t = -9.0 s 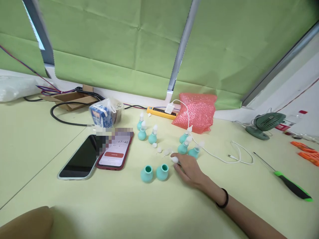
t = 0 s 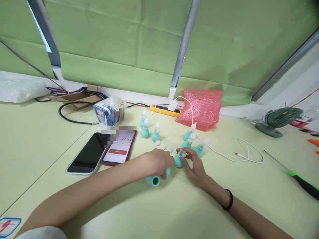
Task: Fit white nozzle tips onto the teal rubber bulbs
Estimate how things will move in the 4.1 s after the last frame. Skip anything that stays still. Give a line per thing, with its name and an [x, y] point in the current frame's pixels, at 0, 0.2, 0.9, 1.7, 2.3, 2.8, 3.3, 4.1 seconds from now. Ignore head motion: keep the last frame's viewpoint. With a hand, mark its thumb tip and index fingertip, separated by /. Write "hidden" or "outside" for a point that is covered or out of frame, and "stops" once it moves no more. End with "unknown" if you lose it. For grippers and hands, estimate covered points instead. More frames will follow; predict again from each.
teal rubber bulb: [153, 180] [149, 194] [149, 194] [160, 157] stops
teal rubber bulb: [167, 171] [167, 170] [152, 149] stops
teal rubber bulb: [178, 161] [181, 165] [181, 189] [179, 174] [181, 173] [181, 174] [177, 177] [176, 179]
clear plastic nozzle base: [182, 153] [184, 155] [176, 181] [173, 165] [177, 162] [169, 167] [167, 174] [164, 169]
left hand: [164, 177]/[166, 166] [166, 176]/[166, 166] [149, 151]/[155, 144] [161, 162]/[162, 157] [161, 161]/[162, 154] [164, 172]/[171, 167] [160, 178]/[165, 177] [159, 175]/[162, 175]
right hand: [182, 158]/[181, 151] [186, 161]/[185, 151] [173, 187]/[168, 175] [173, 172]/[170, 159] [176, 169]/[175, 156] [172, 175]/[169, 166] [170, 180]/[168, 168] [172, 180]/[167, 171]

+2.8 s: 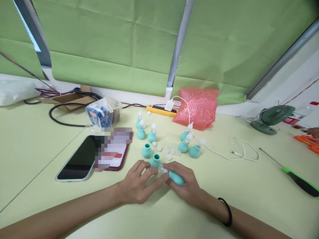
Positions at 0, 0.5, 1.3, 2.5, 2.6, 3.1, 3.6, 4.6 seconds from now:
teal rubber bulb: [176, 178] [173, 181] stops
clear plastic nozzle base: [164, 171] [162, 178] [159, 173] [160, 175] [160, 175] [159, 174] [160, 177] [160, 177]
left hand: [158, 176]/[166, 172] [154, 183]/[160, 182] [154, 179]/[157, 179] [154, 179]/[159, 176] [155, 180]/[158, 178] [154, 182]/[157, 181] [156, 187]/[155, 184] [156, 185]/[156, 183]
right hand: [168, 179]/[164, 170] [166, 185]/[163, 172] [167, 185]/[162, 175] [167, 182]/[162, 176] [167, 182]/[162, 176] [166, 182]/[163, 175] [166, 184]/[162, 178] [166, 182]/[164, 178]

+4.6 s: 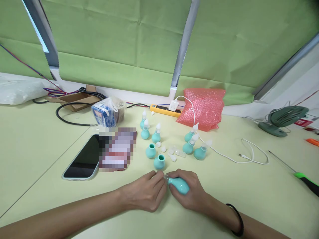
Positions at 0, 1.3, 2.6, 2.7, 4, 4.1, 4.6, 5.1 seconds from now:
teal rubber bulb: [179, 185] [181, 182] [178, 196] [178, 194] [177, 197] [176, 198] [178, 197] [175, 174]
clear plastic nozzle base: [166, 179] [167, 175] [166, 191] [166, 189] [163, 197] [162, 199] [164, 202] [160, 181]
left hand: [162, 188]/[162, 185] [160, 182]/[164, 180] [160, 189]/[163, 184] [162, 195]/[163, 188] [169, 208]/[157, 196] [168, 211]/[157, 198] [168, 212]/[156, 198] [162, 183]/[161, 177]
right hand: [173, 185]/[170, 180] [174, 181]/[172, 178] [173, 199]/[167, 193] [173, 196]/[168, 188] [167, 205]/[167, 201] [166, 210]/[168, 205] [170, 216]/[166, 200] [176, 176]/[173, 166]

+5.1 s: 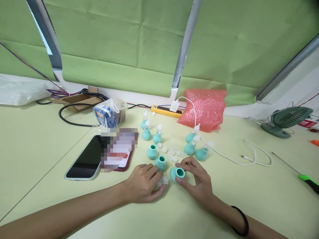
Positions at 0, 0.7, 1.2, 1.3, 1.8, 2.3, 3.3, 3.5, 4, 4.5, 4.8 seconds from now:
teal rubber bulb: [201, 155] [201, 155] [201, 155] [201, 155] [201, 155] [202, 152] [180, 204] [180, 203] [181, 197] [183, 197] [185, 195]
clear plastic nozzle base: [162, 182] [168, 188] [176, 187] [187, 167] [172, 161] stops
white nozzle tip: [211, 144] [211, 144] [211, 144] [211, 144] [211, 144] [197, 160] [159, 203] [163, 201] [164, 191] [160, 184] [164, 183]
left hand: [164, 184]/[163, 178] [169, 194]/[171, 177] [171, 217]/[170, 190] [170, 209]/[171, 188] [164, 200]/[174, 192] [169, 207]/[179, 196] [166, 211]/[156, 200] [165, 204]/[157, 201] [167, 180]/[157, 197] [164, 169]/[158, 191] [169, 170]/[165, 184]
right hand: [178, 177]/[175, 167] [176, 190]/[170, 187] [182, 187]/[180, 189] [187, 171]/[189, 170] [184, 159]/[181, 155] [196, 147]/[203, 135] [172, 206]/[165, 195] [171, 204]/[166, 195] [171, 200]/[165, 186] [173, 199]/[167, 185] [176, 194]/[169, 177]

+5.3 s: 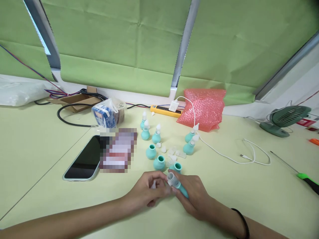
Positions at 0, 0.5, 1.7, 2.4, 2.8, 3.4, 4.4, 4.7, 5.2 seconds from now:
teal rubber bulb: [183, 191] [181, 198] [179, 194] [179, 189] [180, 188] [180, 188] [181, 189] [180, 191] [182, 193]
white nozzle tip: [155, 185] [170, 181] hidden hidden hidden hidden hidden hidden hidden
left hand: [172, 189]/[170, 187] [170, 184]/[170, 190] [163, 178]/[166, 176] [167, 176]/[168, 178] [165, 176]/[168, 177] [150, 154]/[154, 156] [168, 178]/[172, 171] [167, 177]/[171, 178] [163, 177]/[170, 175]
right hand: [175, 190]/[168, 174] [174, 187]/[168, 183] [170, 181]/[169, 185] [172, 183]/[167, 178] [172, 183]/[168, 180] [172, 188]/[170, 184] [173, 175]/[170, 182] [172, 178]/[170, 186] [172, 179]/[172, 190]

